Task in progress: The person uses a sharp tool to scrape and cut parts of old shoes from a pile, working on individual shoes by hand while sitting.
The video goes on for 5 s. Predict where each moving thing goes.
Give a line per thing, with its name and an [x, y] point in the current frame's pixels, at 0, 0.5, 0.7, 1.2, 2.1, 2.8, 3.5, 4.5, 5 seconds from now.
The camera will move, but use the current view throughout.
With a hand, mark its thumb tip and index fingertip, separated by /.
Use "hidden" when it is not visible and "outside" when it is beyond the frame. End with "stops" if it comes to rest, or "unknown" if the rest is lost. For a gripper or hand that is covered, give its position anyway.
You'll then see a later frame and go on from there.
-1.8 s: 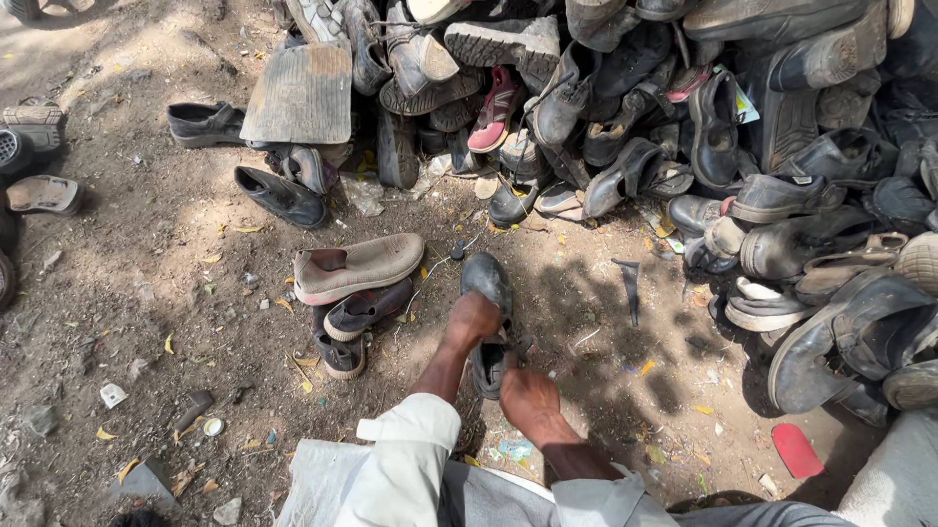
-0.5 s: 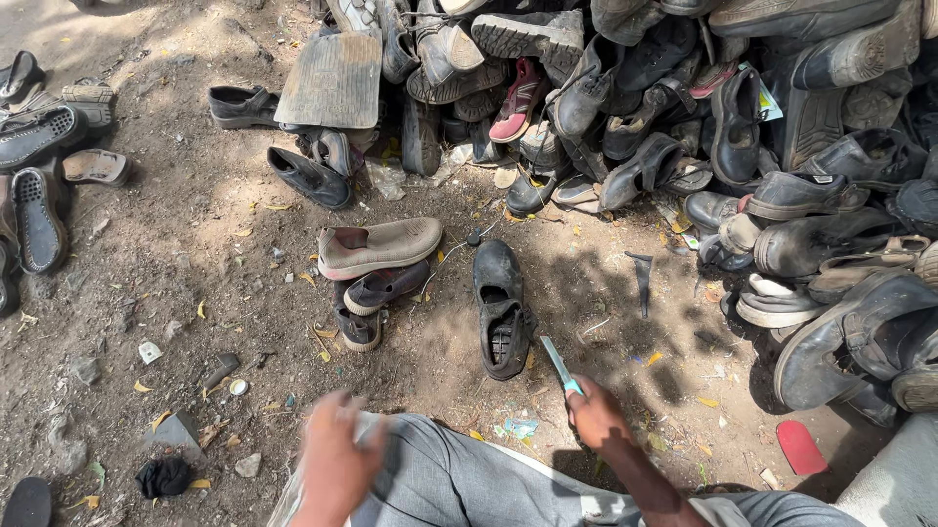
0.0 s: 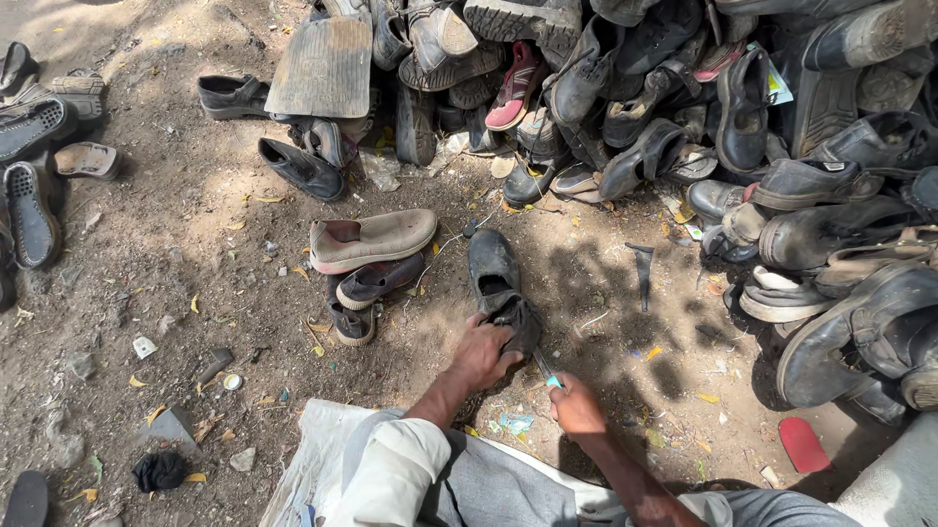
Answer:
black strap shoe: [501, 293] [501, 290] [511, 296] [512, 281] [499, 279] [461, 317] [455, 323] [458, 334] [461, 333]
knife with teal handle: [548, 375] [542, 382] [539, 375] [533, 386] [527, 389] [547, 364] [544, 352] [532, 367] [525, 371]
left hand: [519, 358]/[512, 337] [528, 351]/[528, 340] [536, 361]/[536, 351] [538, 337]/[541, 324] [544, 316]/[540, 308] [530, 348]/[525, 341] [527, 321]/[525, 312] [521, 313]/[519, 306] [516, 307]/[513, 301]
right hand: [552, 387]/[550, 376] [546, 397]/[541, 384] [536, 377]/[528, 375] [528, 398]/[527, 398] [520, 392]/[524, 387] [543, 373]/[542, 369] [541, 359]/[545, 352] [529, 375]/[531, 373] [518, 384]/[523, 379]

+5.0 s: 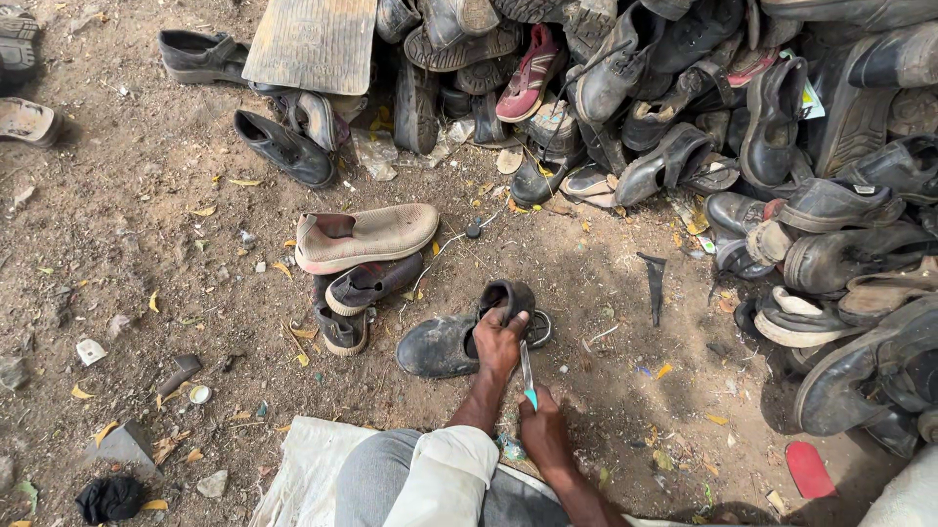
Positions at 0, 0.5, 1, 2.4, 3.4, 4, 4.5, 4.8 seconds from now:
black strap shoe: [463, 340] [497, 352] [490, 353] [493, 346] [506, 345] [515, 327] stops
knife with teal handle: [529, 384] [541, 363] [535, 360] [518, 375] [526, 393] [531, 365] [532, 409] [522, 404]
left hand: [525, 317]/[521, 310] [534, 361]/[520, 348] [527, 349]/[521, 342] [523, 333]/[516, 333] [520, 391]/[509, 376] [520, 360]/[511, 351] [521, 355]/[512, 346] [520, 351]/[511, 345]
right hand: [522, 397]/[527, 391] [539, 376]/[538, 373] [531, 372]/[530, 370] [518, 391]/[522, 390] [524, 403]/[522, 395] [532, 369]/[533, 370] [534, 419]/[533, 410] [525, 412]/[522, 421]

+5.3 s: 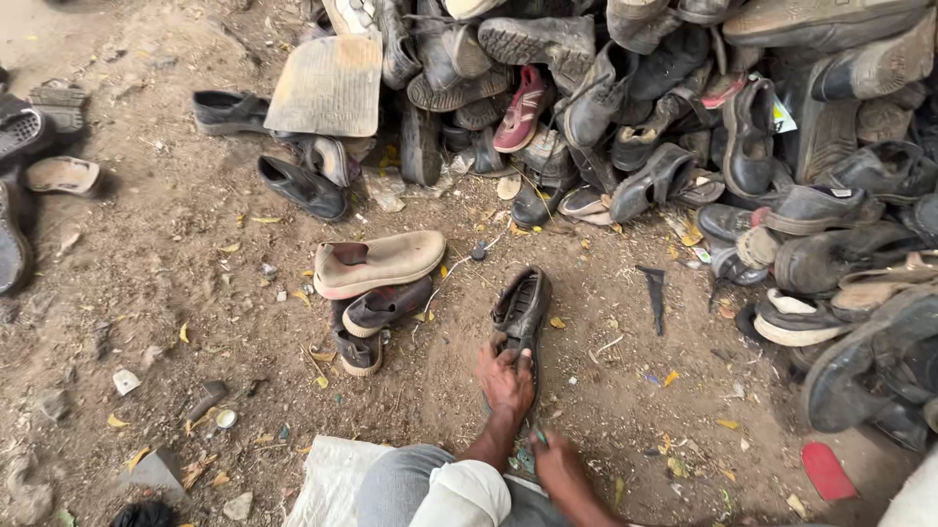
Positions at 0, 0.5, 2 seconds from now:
black strap shoe: [517, 329] [517, 322] [499, 344]
knife with teal handle: [539, 433] [542, 428] [564, 419]
left hand: [529, 354]/[523, 357] [528, 343]/[524, 349] [548, 394]/[540, 375]
right hand: [534, 436]/[534, 439] [538, 434]/[540, 437] [560, 428]/[557, 422]

